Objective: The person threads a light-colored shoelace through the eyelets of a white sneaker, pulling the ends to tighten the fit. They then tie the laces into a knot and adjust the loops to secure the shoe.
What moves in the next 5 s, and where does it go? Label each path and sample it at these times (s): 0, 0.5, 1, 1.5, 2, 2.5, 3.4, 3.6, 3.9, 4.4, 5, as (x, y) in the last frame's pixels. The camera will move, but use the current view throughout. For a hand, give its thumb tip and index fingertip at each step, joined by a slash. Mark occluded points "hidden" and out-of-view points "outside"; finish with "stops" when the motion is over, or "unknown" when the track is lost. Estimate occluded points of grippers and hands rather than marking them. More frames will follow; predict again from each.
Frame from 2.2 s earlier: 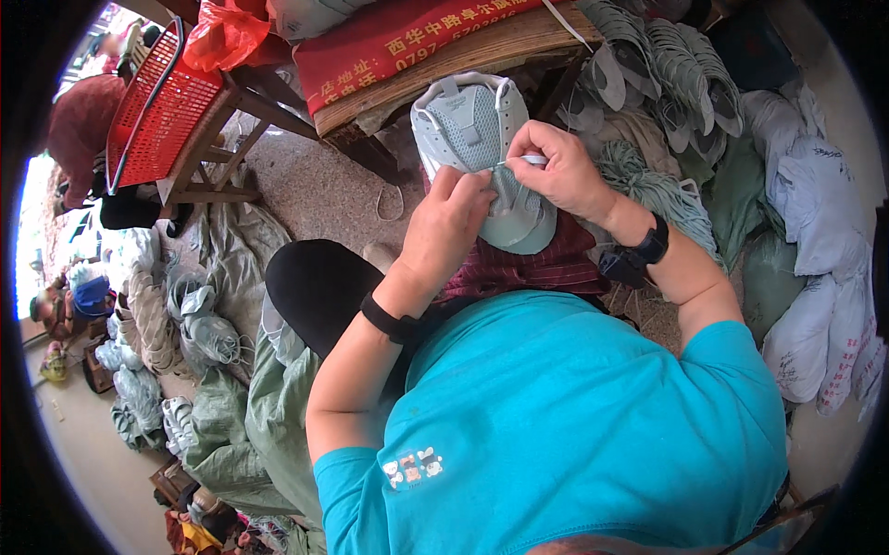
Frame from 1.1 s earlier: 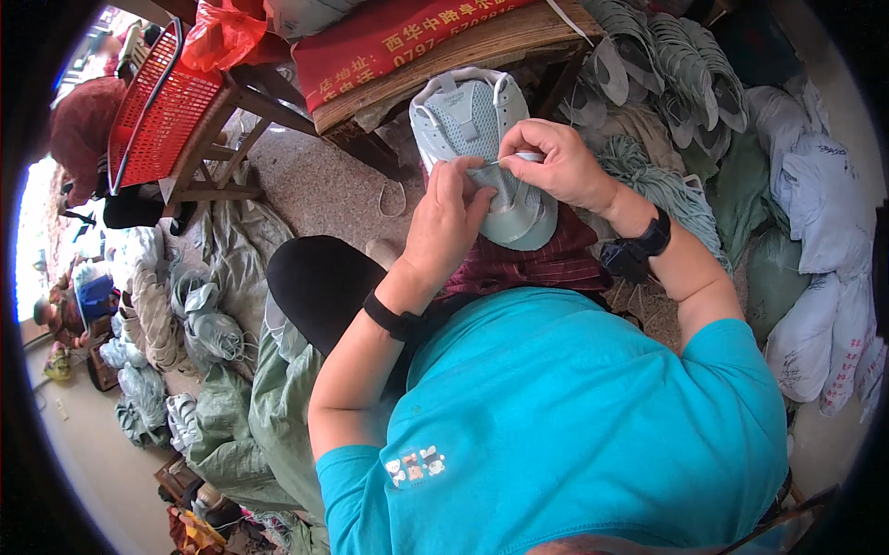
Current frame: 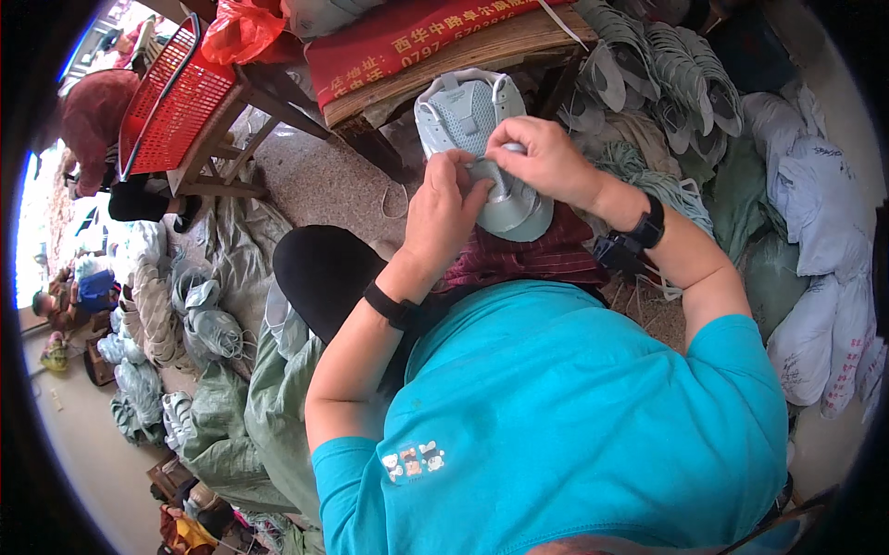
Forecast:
left hand: (484, 184)/(465, 158) (466, 167)/(468, 148) (210, 309)/(210, 302) (288, 192)/(280, 167) (444, 171)/(454, 173) (456, 174)/(463, 191) (455, 174)/(463, 189) (456, 174)/(461, 190) (454, 171)/(458, 183) (448, 176)/(458, 141) (462, 157)/(447, 158)
right hand: (493, 153)/(495, 147) (493, 155)/(488, 149) (558, 171)/(555, 172) (606, 134)/(592, 128) (680, 188)/(676, 188) (528, 146)/(522, 149) (515, 158)/(511, 149) (525, 160)/(517, 151) (522, 155)/(518, 146) (525, 147)/(493, 129) (497, 150)/(505, 132)

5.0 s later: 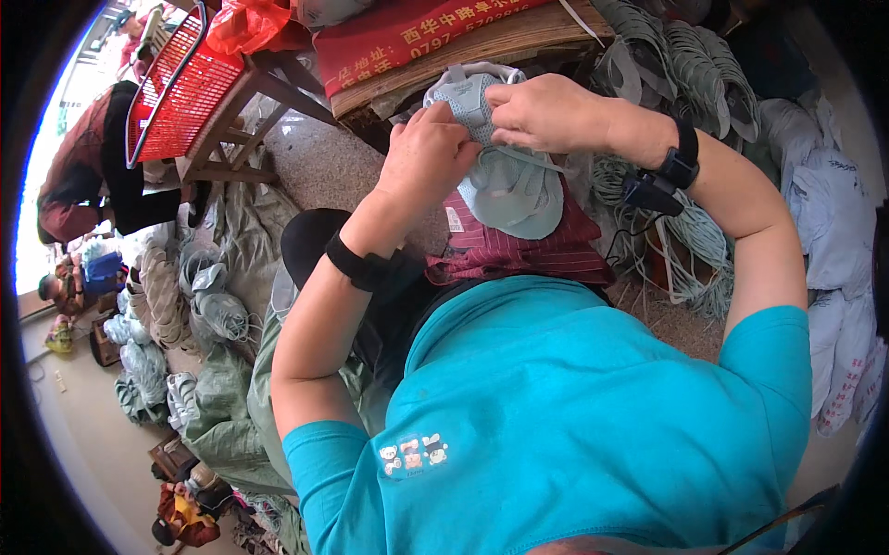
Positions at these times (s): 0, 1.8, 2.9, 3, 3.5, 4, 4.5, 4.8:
light-colored shoelace: (506, 153) (567, 180) (461, 144) (460, 145) (472, 148) (468, 148) (434, 135) (468, 148)
left hand: (471, 152)/(455, 152) (545, 265)/(529, 306) (454, 166)/(437, 167) (458, 168)/(441, 169) (458, 151)/(448, 167) (394, 125)/(413, 158) (352, 39)/(393, 135) (386, 52)/(429, 116)

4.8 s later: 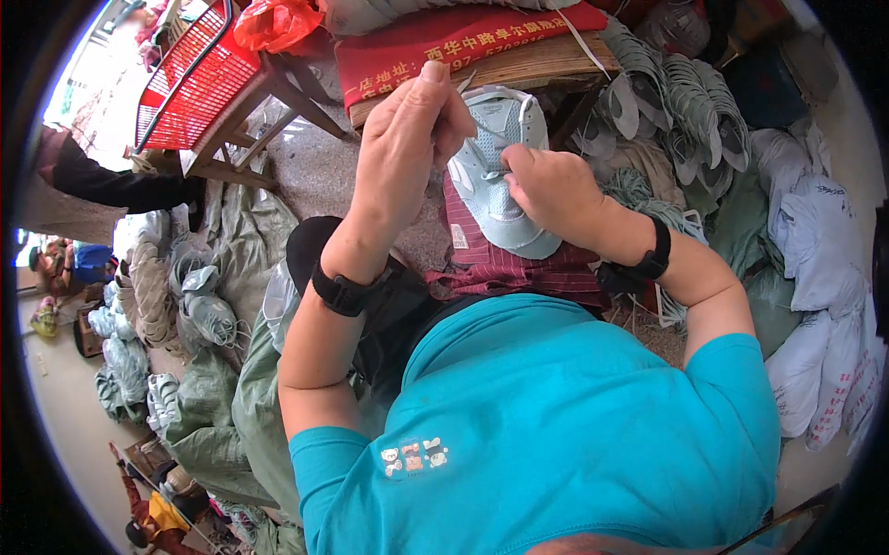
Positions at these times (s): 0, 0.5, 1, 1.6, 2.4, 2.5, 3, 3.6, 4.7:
light-colored shoelace: (485, 166) (479, 159) (490, 157) (459, 153) (497, 159) (494, 164) (496, 163) (501, 163) (511, 166)
left hand: (426, 66)/(458, 132) (470, 157)/(465, 158) (464, 145)/(476, 154) (295, 113)/(310, 147) (237, 144)/(243, 142) (217, 183)/(217, 181) (288, 165)/(300, 155) (463, 165)/(471, 177) (474, 170)/(477, 147)
right hand: (514, 182)/(516, 165) (536, 173)/(532, 161) (526, 174)/(525, 154) (526, 155)/(523, 138) (604, 72)/(582, 66) (663, 88)/(649, 76) (655, 153)/(649, 149) (532, 157)/(534, 152) (559, 156)/(540, 140)

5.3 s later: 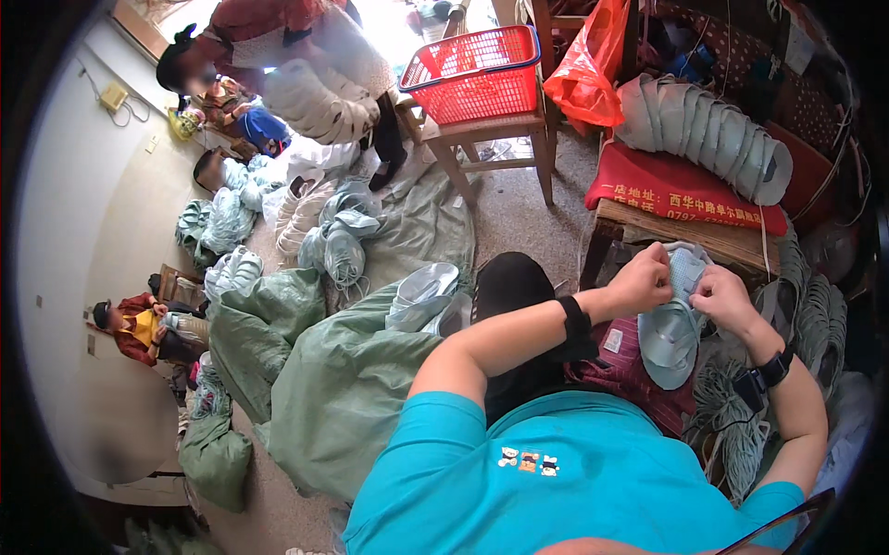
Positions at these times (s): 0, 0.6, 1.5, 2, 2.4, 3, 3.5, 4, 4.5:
light-colored shoelace: (675, 305) (675, 303) (699, 317) (700, 303) (699, 306) (677, 295) stops
left hand: (671, 295)/(664, 290) (690, 225)/(690, 233) (684, 321)/(692, 313) (693, 301)/(700, 290) (698, 288)/(706, 282) (611, 199)/(624, 194) (368, 137)/(378, 129) (630, 270)/(633, 265) (646, 297)/(654, 291)
right hand: (693, 299)/(700, 301) (692, 273)/(694, 270) (733, 241)/(725, 229) (733, 255)/(721, 247) (734, 254)/(721, 248) (777, 261)/(769, 254) (871, 316)/(870, 316) (701, 298)/(693, 295) (719, 286)/(711, 281)

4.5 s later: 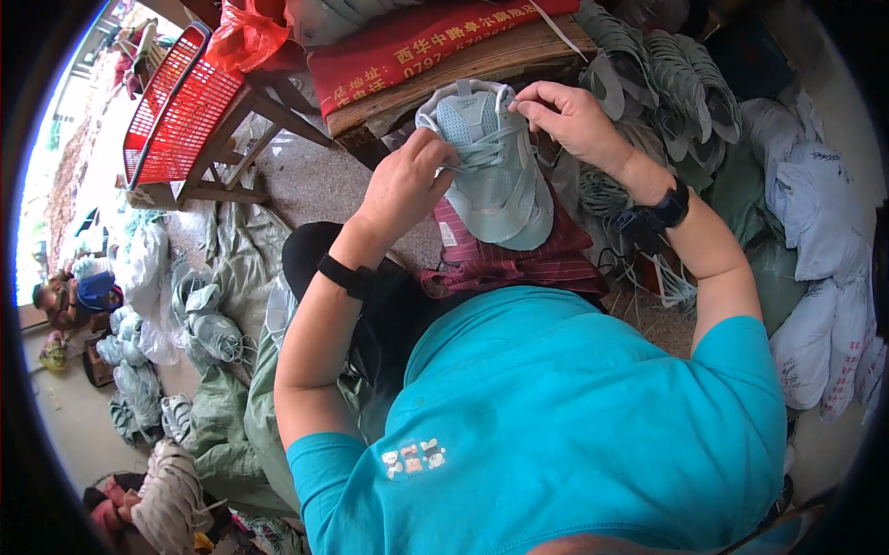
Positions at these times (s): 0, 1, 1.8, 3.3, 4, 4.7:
light-colored shoelace: (479, 153) (474, 153) (473, 156) (469, 158) (482, 144) (451, 149)
left hand: (446, 173)/(450, 161) (418, 143)/(429, 151) (435, 160)/(433, 164) (436, 106)/(453, 123) (463, 139)/(455, 130) (424, 121)/(430, 121)
right hand: (523, 105)/(511, 106) (584, 105)/(573, 103) (512, 143)/(512, 134) (510, 184)/(511, 185) (492, 126)/(491, 119) (457, 140)/(453, 127)

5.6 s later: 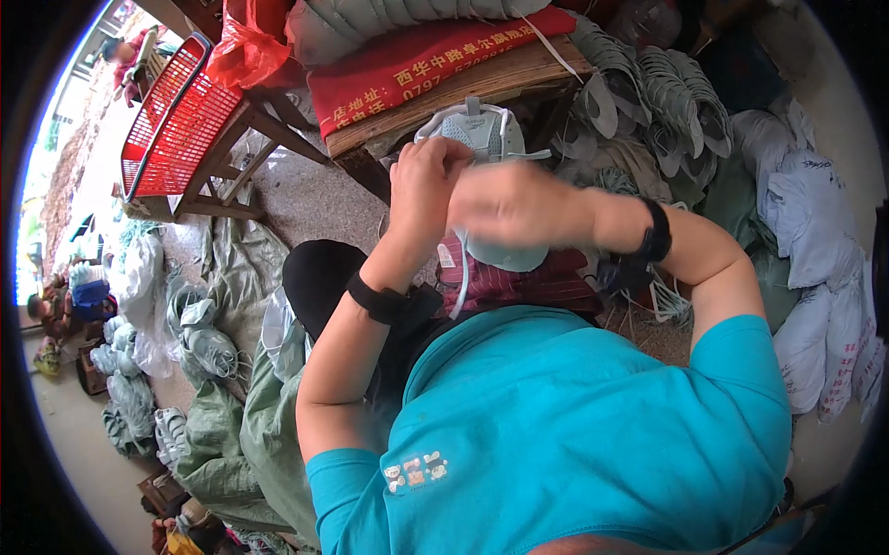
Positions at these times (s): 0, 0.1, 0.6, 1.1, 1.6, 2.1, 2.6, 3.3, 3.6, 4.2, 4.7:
white mesh sneaker: (492, 164) (495, 187) (493, 189) (495, 189) (491, 187) (484, 185) stops
light-colored shoelace: (463, 243) (488, 175) (486, 169) (487, 169) (491, 155) (477, 162) (469, 166) stops
left hand: (462, 165)/(457, 160) (471, 161)/(465, 152) (475, 159)/(472, 144) (475, 157)/(468, 144) (464, 170)/(451, 170) (330, 163)/(319, 172) (370, 148)/(369, 144) (442, 172)/(437, 170) (446, 180)/(441, 187) (361, 167)/(362, 162) (281, 177)/(307, 151)
right hand: (466, 233)/(465, 221) (491, 147)/(492, 136) (493, 146)/(497, 147) (493, 149)/(496, 144) (556, 109)/(551, 100) (658, 91)/(663, 86) (497, 148)/(496, 135) (501, 147)/(503, 130) (491, 151)/(498, 141) (508, 150)/(504, 138) (490, 158)/(493, 152)

